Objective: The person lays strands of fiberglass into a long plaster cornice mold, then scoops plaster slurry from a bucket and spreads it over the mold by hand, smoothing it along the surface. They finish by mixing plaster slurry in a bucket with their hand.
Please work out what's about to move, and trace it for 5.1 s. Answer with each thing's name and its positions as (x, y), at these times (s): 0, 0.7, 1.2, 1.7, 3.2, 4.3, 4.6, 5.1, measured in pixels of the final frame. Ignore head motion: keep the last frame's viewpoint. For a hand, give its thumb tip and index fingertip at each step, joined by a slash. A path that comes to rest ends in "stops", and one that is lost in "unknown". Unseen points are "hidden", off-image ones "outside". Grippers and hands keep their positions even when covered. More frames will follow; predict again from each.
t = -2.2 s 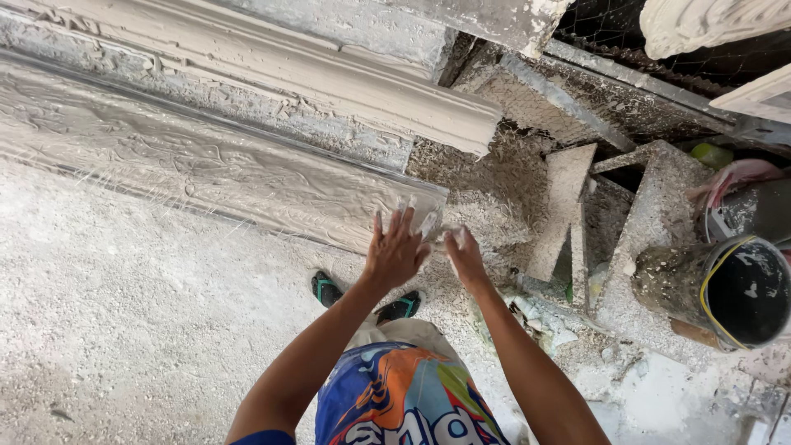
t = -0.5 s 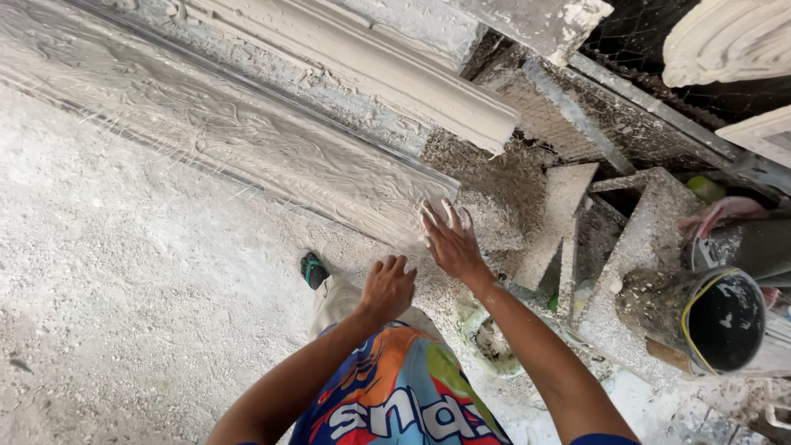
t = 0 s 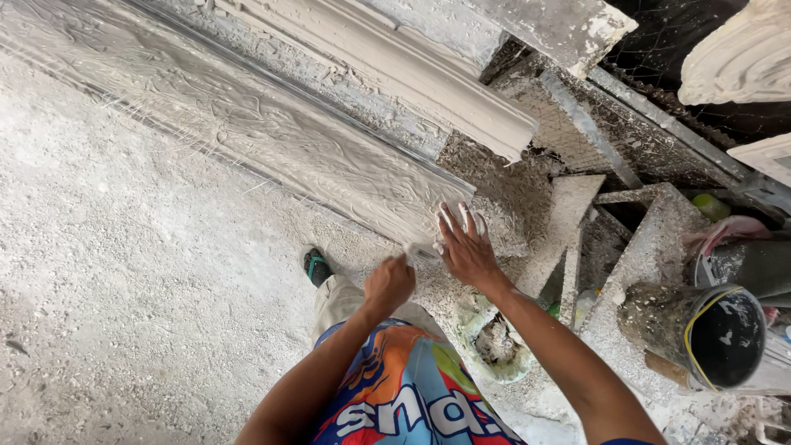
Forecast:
left hand: (410, 268)/(407, 266) (357, 239)/(351, 232) (266, 179)/(258, 166) (213, 138)/(214, 131) (88, 87)/(93, 81) outside outside outside
right hand: (441, 249)/(442, 217) (351, 213)/(342, 182) (275, 165)/(263, 129) (282, 155)/(277, 117) (136, 84)/(133, 37) outside outside outside

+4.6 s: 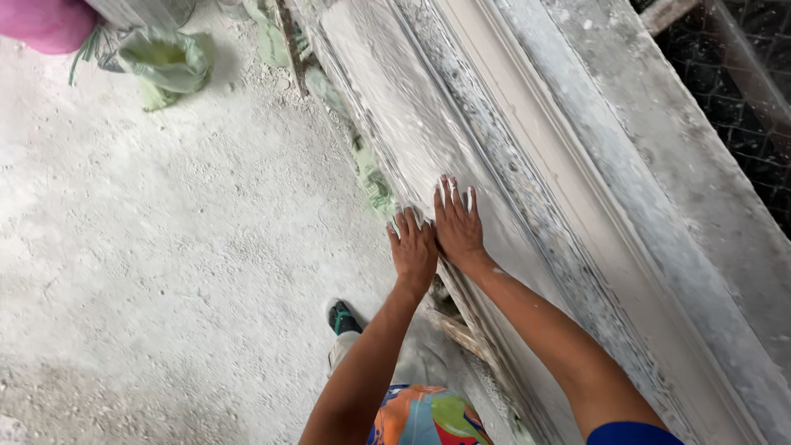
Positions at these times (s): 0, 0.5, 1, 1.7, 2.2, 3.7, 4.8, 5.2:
left hand: (432, 229)/(425, 220) (367, 124)/(362, 120) (336, 45)/(330, 45) (341, 38)/(341, 20) (389, 148)/(392, 120) outside outside outside
right hand: (432, 219)/(437, 183) (367, 116)/(373, 77) (338, 50)/(354, 16) (380, 71)/(410, 63) (458, 202)/(488, 190) outside outside outside

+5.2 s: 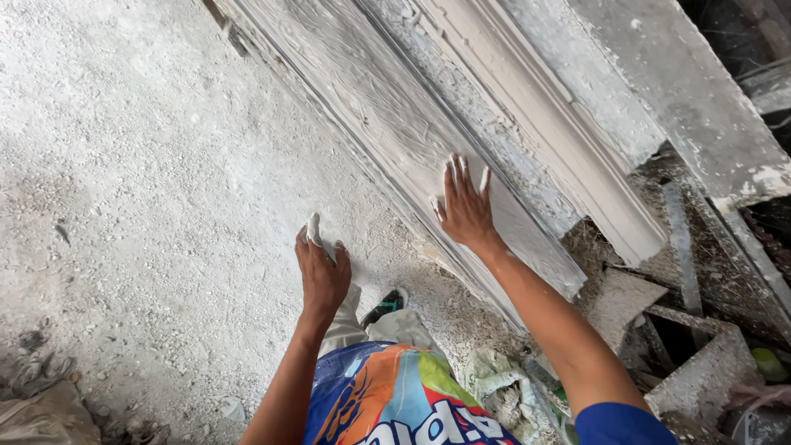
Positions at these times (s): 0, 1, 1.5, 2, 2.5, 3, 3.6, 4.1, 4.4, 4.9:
left hand: (339, 245)/(314, 216) (204, 130)/(170, 92) (158, 13)/outside outside outside outside outside outside outside outside
right hand: (435, 199)/(450, 161) (341, 81)/(342, 41) (270, 6)/outside outside outside outside outside outside outside outside

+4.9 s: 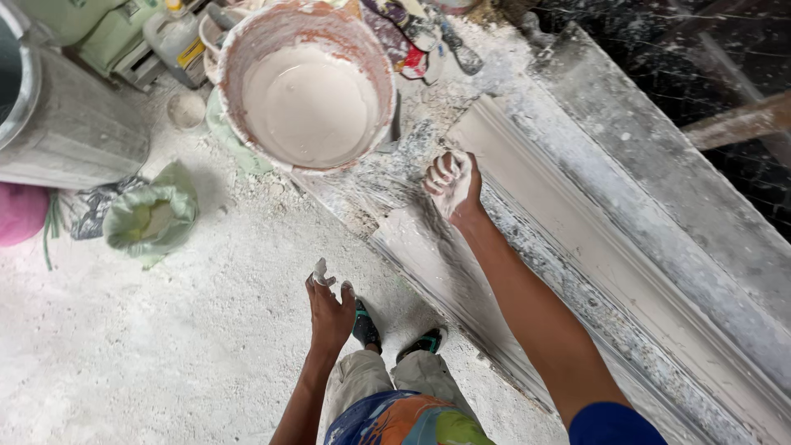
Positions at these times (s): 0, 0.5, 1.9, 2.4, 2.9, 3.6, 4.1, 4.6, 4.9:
small white string loop: hidden hidden outside outside (697, 383) (429, 236) (400, 202) (392, 199) (389, 202)
left hand: (348, 283)/(321, 256) (455, 265)/(461, 241) (694, 385)/(720, 366) (719, 392)/(749, 374) (689, 396)/(695, 373) (430, 233)/(429, 228) (408, 181)/(396, 169) (389, 194)/(383, 183) (384, 186)/(379, 176)
right hand: (456, 143)/(456, 168) (509, 280)/(507, 279) outside outside (707, 371)/(712, 358) (441, 252)/(435, 233) (396, 217)/(412, 179) (382, 216)/(400, 190) (390, 203)/(395, 194)

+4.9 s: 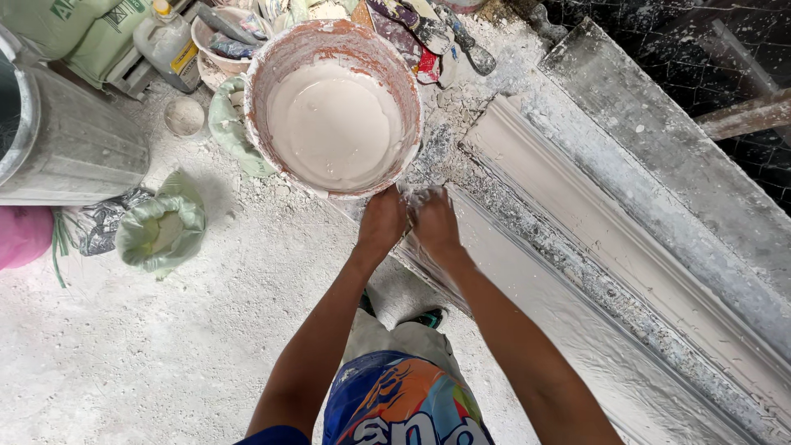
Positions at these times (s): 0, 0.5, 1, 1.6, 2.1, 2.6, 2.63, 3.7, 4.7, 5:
left hand: (405, 194)/(399, 184) (403, 206)/(402, 201) (397, 224)/(388, 212) (400, 261)/(395, 256) (422, 251)/(415, 241) (472, 285)/(454, 277) (467, 278)/(449, 271) (427, 251)/(415, 244) (429, 253)/(424, 236) (434, 246)/(426, 230)
right hand: (409, 208)/(413, 199) (454, 217)/(454, 211) (437, 227)/(441, 218) (430, 229)/(444, 224) (463, 259)/(470, 256) (526, 299)/(531, 289) (528, 298)/(533, 288) (542, 336)/(552, 316) (447, 199)/(455, 184) (445, 197)/(455, 196)

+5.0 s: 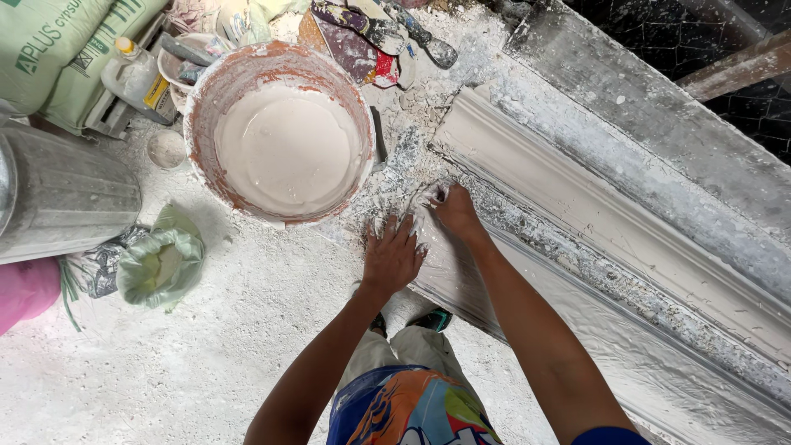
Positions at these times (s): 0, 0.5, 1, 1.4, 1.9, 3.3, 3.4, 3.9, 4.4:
left hand: (421, 251)/(412, 235) (405, 258)/(397, 245) (412, 262)/(405, 248) (464, 288)/(448, 283) (382, 271)/(375, 260) (387, 284)/(375, 265) (374, 301)/(363, 290) (341, 335)/(326, 319) (244, 221)/(228, 195)
right hand: (427, 199)/(438, 196) (425, 261)/(423, 231) (459, 285)/(463, 248) (491, 298)/(501, 265) (428, 272)/(430, 237) (512, 326)/(523, 292) (499, 319)/(504, 284) (387, 247)/(384, 222) (391, 166)/(385, 129)

